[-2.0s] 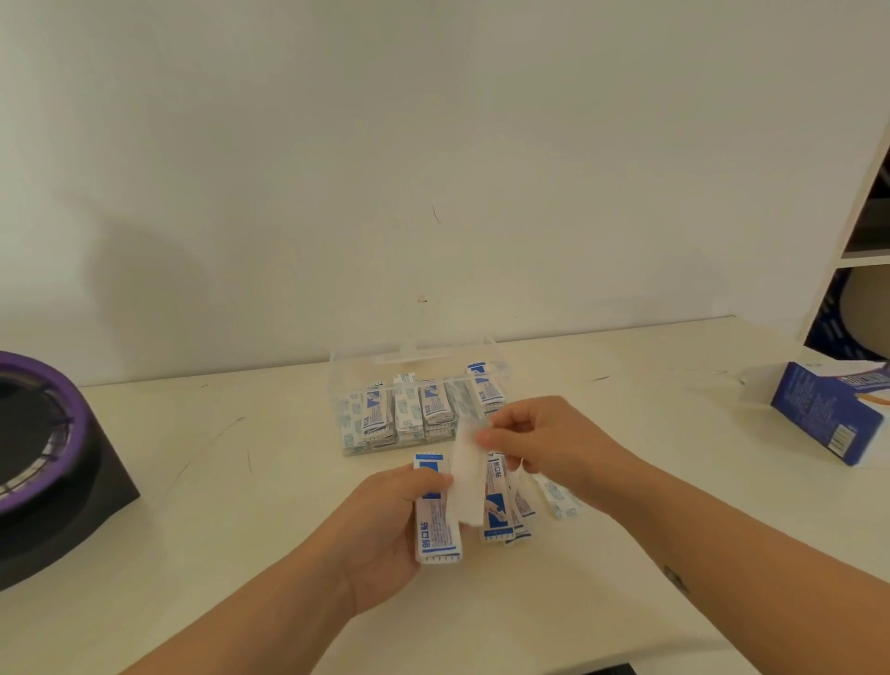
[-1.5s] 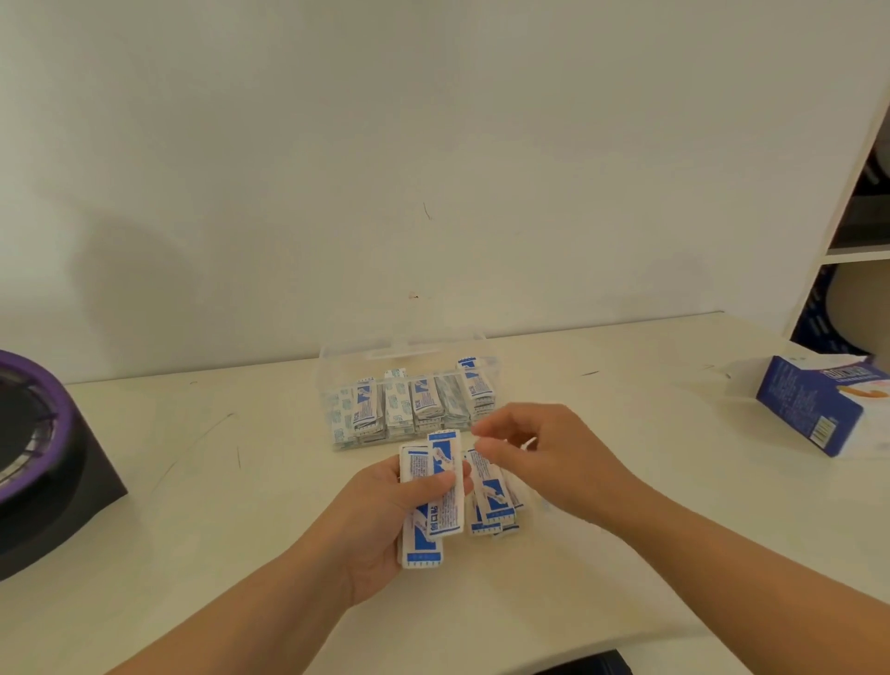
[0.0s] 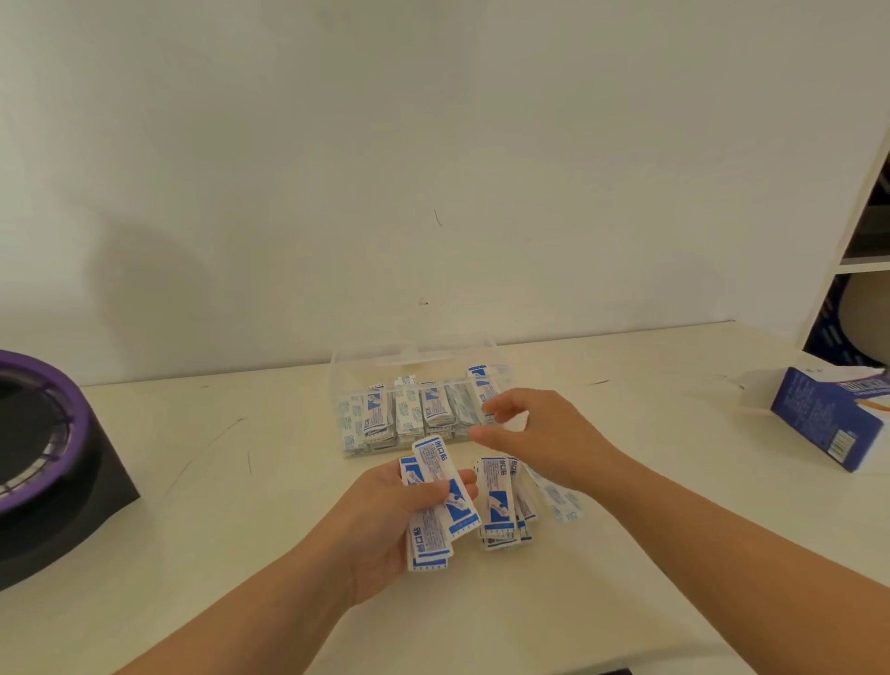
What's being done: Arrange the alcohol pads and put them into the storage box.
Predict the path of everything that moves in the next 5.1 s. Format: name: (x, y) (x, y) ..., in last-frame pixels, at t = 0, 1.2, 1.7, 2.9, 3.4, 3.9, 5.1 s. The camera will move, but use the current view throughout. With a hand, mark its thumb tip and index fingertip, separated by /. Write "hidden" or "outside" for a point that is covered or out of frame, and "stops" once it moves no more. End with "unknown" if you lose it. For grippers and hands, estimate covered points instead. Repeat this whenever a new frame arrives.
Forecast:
small stack of blue-and-white packets: (430, 512) (435, 507) (485, 498) (464, 501) (464, 501) (464, 501) hidden
pale teal-patterned packet: (558, 495) (558, 495) (558, 495) (457, 318) hidden hidden hidden
left hand: (455, 489)/(466, 467) (447, 470)/(470, 460) (504, 456)/(483, 428) (345, 357)/(358, 357) (332, 374)/(355, 374) (338, 357)/(358, 378) (495, 474)/(446, 466)
right hand: (463, 428)/(475, 407) (443, 453)/(455, 463) (504, 434)/(493, 431) (476, 313)/(475, 293) (340, 389)/(346, 365) (361, 410)/(369, 393) (481, 494)/(436, 468)

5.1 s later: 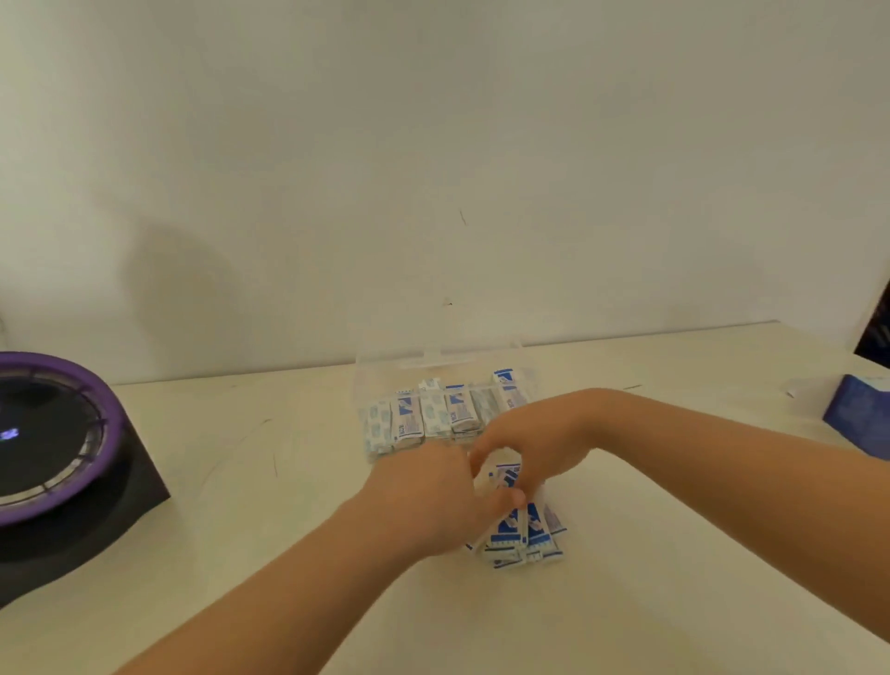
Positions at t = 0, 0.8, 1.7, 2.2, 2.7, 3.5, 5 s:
bunch of blue-and-white packets: (520, 522) (552, 514) (527, 483) (527, 495) (538, 489) (471, 317) hidden
left hand: (523, 486)/(471, 474) (564, 541)/(537, 505) (529, 498)/(523, 424) (528, 501)/(533, 433) (509, 485)/(533, 461) (460, 333)/(471, 328) (390, 378)/(399, 399)
right hand: (508, 504)/(461, 476) (557, 526)/(533, 479) (537, 488)/(514, 428) (556, 520)/(514, 435) (534, 477)/(517, 435) (474, 309)/(462, 282) (409, 376)/(410, 378)

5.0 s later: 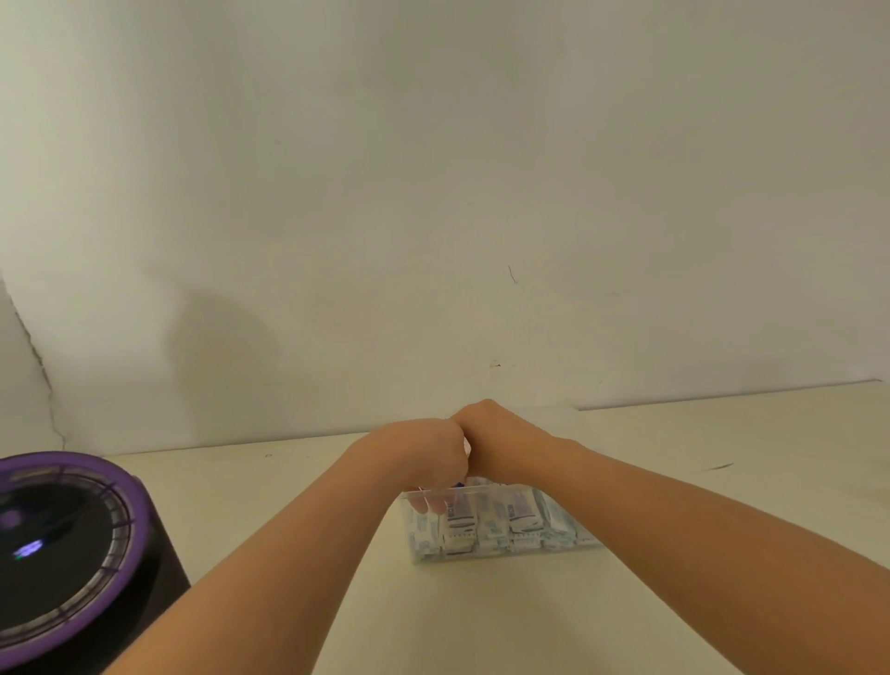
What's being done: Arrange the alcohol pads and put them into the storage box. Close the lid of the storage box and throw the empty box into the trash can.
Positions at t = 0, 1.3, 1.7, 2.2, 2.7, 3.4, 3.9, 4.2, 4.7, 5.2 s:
clear plastic storage box with hinged lid: (501, 507) (518, 477) (527, 492) (527, 522) (516, 481) (558, 438) stops
left hand: (442, 463)/(451, 485) (421, 423)/(414, 395) (381, 368)/(423, 367) (436, 471)/(463, 473) (447, 440)/(468, 438) (530, 394)/(537, 368) outside outside outside outside
right hand: (462, 457)/(462, 459) (590, 405)/(575, 363) (597, 408)/(569, 371) (541, 509)/(518, 450) (529, 481)/(522, 433) (596, 420)/(593, 364) outside outside unknown

